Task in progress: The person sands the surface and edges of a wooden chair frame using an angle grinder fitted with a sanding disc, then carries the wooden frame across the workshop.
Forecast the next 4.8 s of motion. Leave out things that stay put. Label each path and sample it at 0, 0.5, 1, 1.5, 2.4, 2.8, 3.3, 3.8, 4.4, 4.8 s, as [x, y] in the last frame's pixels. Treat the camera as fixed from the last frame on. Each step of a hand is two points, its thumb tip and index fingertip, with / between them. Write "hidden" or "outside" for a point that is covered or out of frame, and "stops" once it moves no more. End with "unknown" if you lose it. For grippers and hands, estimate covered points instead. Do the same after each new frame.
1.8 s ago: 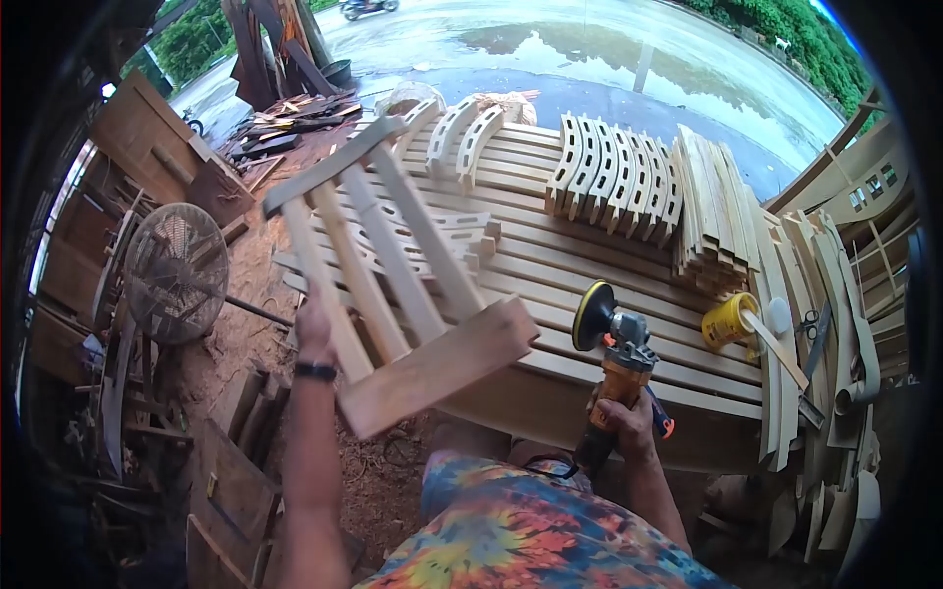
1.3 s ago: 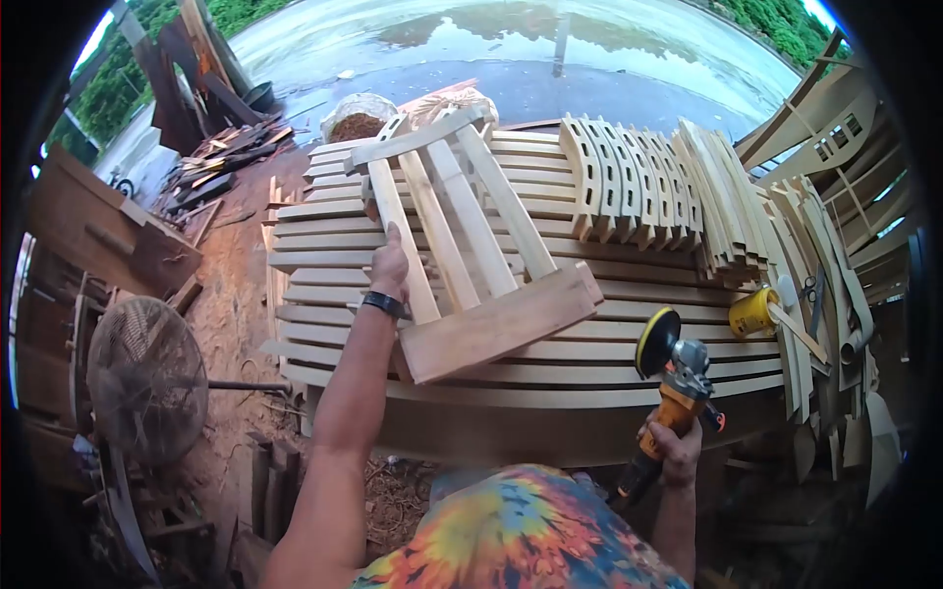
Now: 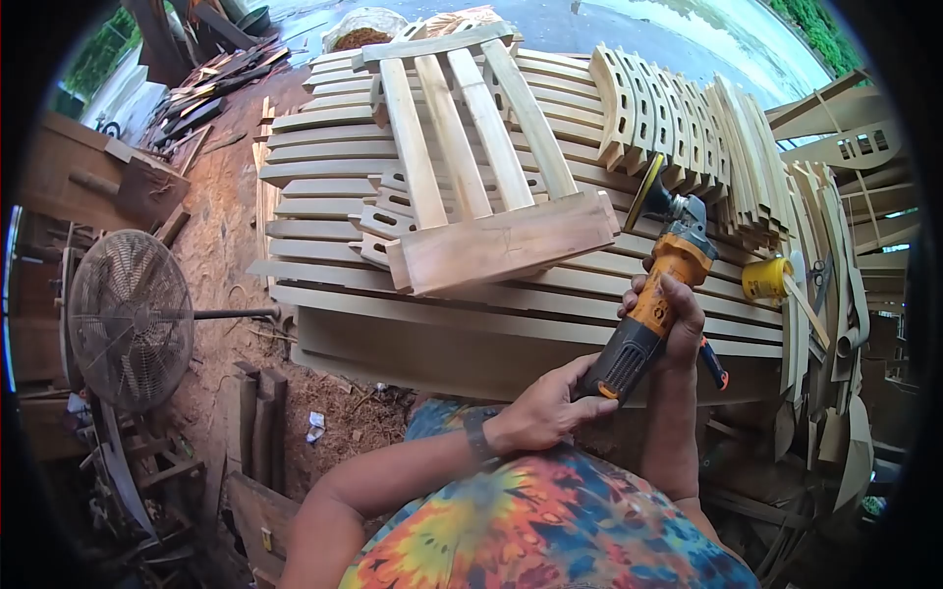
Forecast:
orange angle grinder with sanding disc: [675, 268] [617, 256] [551, 260] [502, 260] [481, 261] [495, 265] [523, 257] [487, 289] [532, 274] [478, 290]
left hand: [615, 399]/[620, 358] [521, 391]/[553, 345] [397, 235]/[407, 227] [429, 98]/[437, 103] [432, 102]/[434, 108] stops
right hand: [669, 274]/[646, 255] [614, 260]/[601, 245] [525, 272]/[541, 265] [468, 284]/[490, 267] [454, 286]/[481, 260] [462, 289]/[497, 269] [487, 282]/[523, 259] [459, 316]/[488, 285] [503, 301]/[533, 272] [449, 317]/[479, 287]

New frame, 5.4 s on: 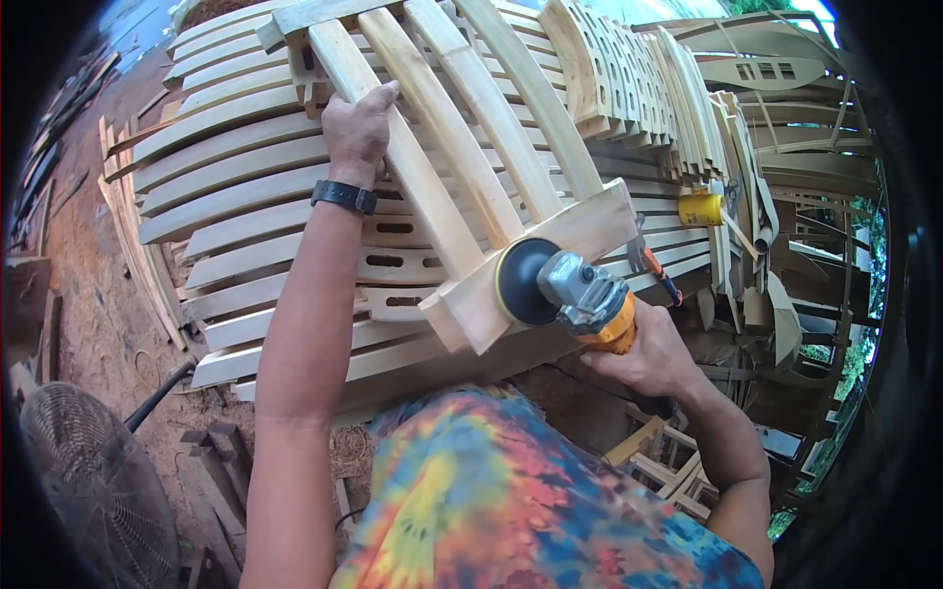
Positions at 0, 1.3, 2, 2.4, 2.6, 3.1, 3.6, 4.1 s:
orange angle grinder with sanding disc: [606, 320] [597, 319] [603, 322] [582, 317] [588, 311] [623, 290] [566, 316] [590, 299]
right hand: [590, 352]/[596, 309] [580, 352]/[586, 308] [584, 349]/[595, 299] [563, 354]/[569, 307] [567, 341]/[576, 297] [600, 316]/[614, 281] [546, 352]/[556, 305] [569, 327]/[584, 290]

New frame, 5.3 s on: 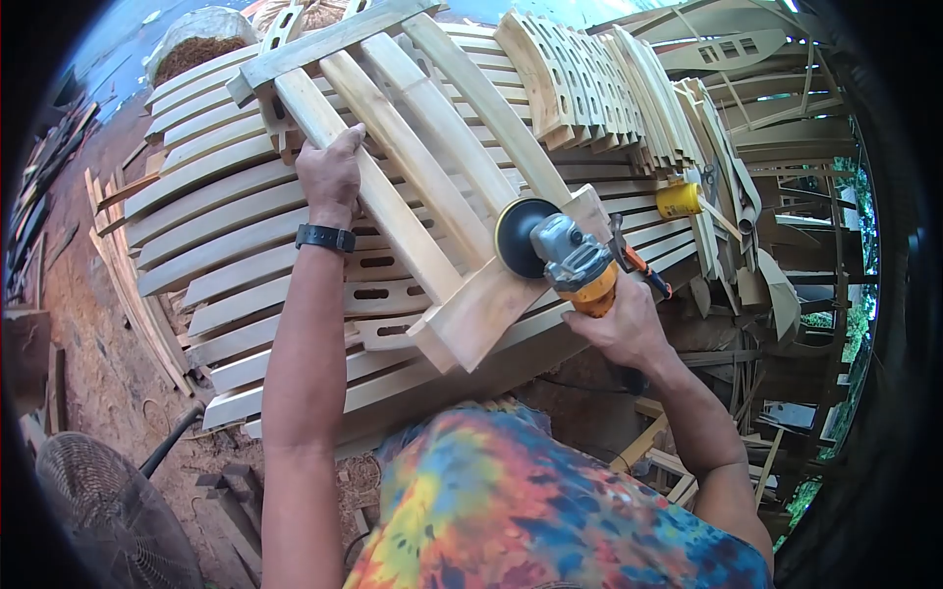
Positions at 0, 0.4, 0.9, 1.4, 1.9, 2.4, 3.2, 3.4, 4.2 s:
orange angle grinder with sanding disc: [588, 281] [628, 252] [645, 230] [614, 262] [574, 303] [622, 270] [607, 272] [617, 267] [614, 262]
right hand: [571, 310]/[585, 272] [609, 277]/[626, 250] [629, 249]/[646, 232] [597, 284]/[615, 256] [560, 331]/[571, 294] [606, 295]/[624, 259] [589, 298]/[605, 263] [602, 292]/[616, 260] [598, 285]/[613, 256]

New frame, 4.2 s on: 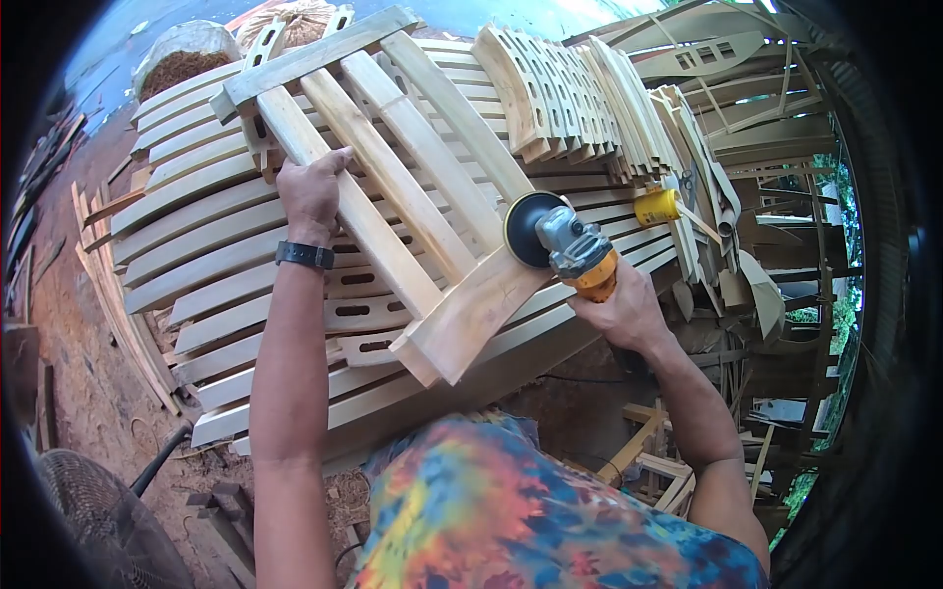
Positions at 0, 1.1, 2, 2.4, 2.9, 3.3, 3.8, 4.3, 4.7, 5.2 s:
orange angle grinder with sanding disc: [591, 271] [555, 328] [616, 281] [544, 345] [608, 278] [564, 323] [571, 312] [620, 272] [541, 340] [576, 300]
right hand: [575, 295]/[590, 265] [542, 358]/[548, 312] [601, 302]/[619, 273] [537, 378]/[538, 333] [599, 300]/[611, 271] [555, 358]/[555, 315] [562, 342]/[565, 305] [606, 292]/[620, 260] [534, 370]/[534, 326] [567, 328]/[575, 291]

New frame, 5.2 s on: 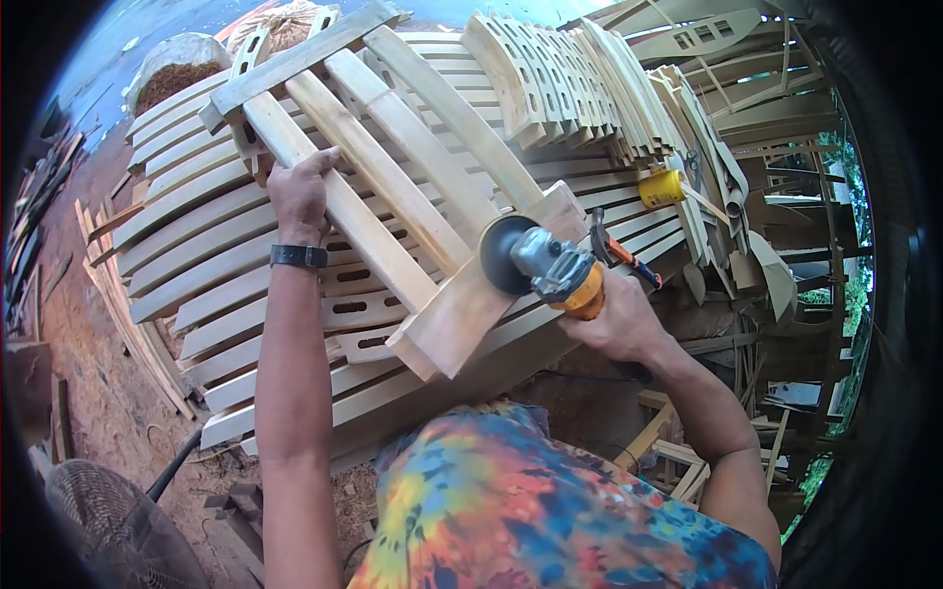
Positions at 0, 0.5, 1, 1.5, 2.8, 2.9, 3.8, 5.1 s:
orange angle grinder with sanding disc: [576, 287] [560, 300] [551, 289] [588, 266] [576, 289] [544, 318] [609, 258] [579, 280]
right hand: [567, 316]/[575, 278] [549, 332]/[553, 291] [543, 322]/[551, 286] [574, 292]/[589, 257] [563, 312]/[572, 271] [534, 358]/[532, 310] [596, 284]/[610, 253] [573, 309]/[578, 272]

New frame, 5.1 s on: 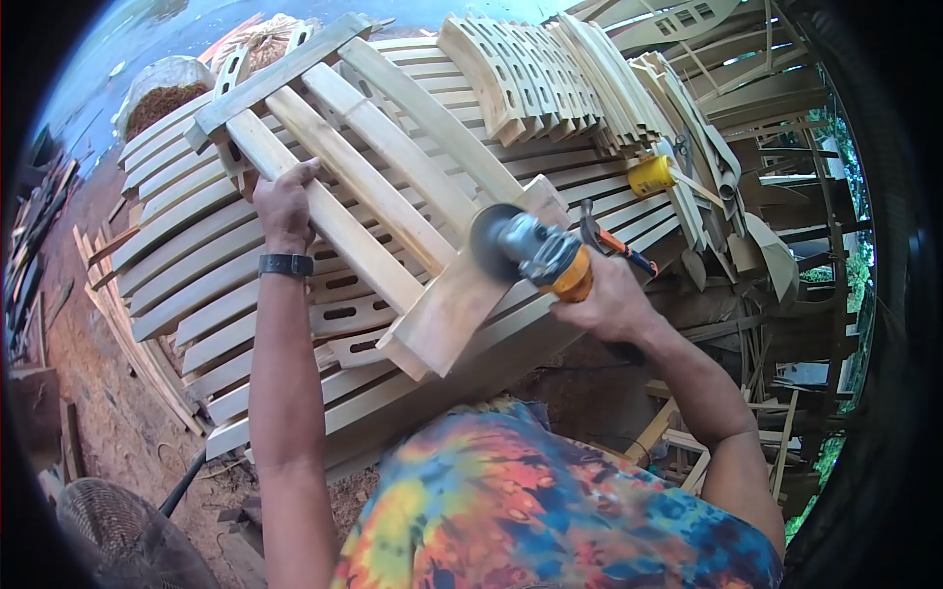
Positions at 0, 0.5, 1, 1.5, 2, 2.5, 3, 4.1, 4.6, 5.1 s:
slatted wooden chair back frame: [382, 188] [380, 184] [382, 186] [384, 189] [382, 187] [383, 188] [379, 184] [400, 188] [496, 259] [586, 345]
orange angle grinder with sanding disc: [564, 271] [611, 231] [543, 318] [624, 255] [561, 282] [572, 266] [651, 260] [660, 266] [716, 340] [709, 366]
left hand: [307, 157]/[304, 152] [309, 157]/[304, 155] [308, 156]/[304, 152] [308, 155]/[304, 152] [310, 154]/[301, 153] [307, 156]/[303, 151] [309, 152]/[291, 156] [301, 185]/[328, 202] [428, 255]/[442, 279] [557, 338]/[547, 351]
right hand: [560, 301]/[563, 263] [598, 253]/[612, 222] [537, 346]/[538, 309] [612, 281]/[624, 252] [555, 312]/[559, 276] [570, 295]/[573, 259] [630, 272]/[631, 266] [650, 277]/[642, 262] [706, 350]/[697, 330] [703, 374]/[695, 362]

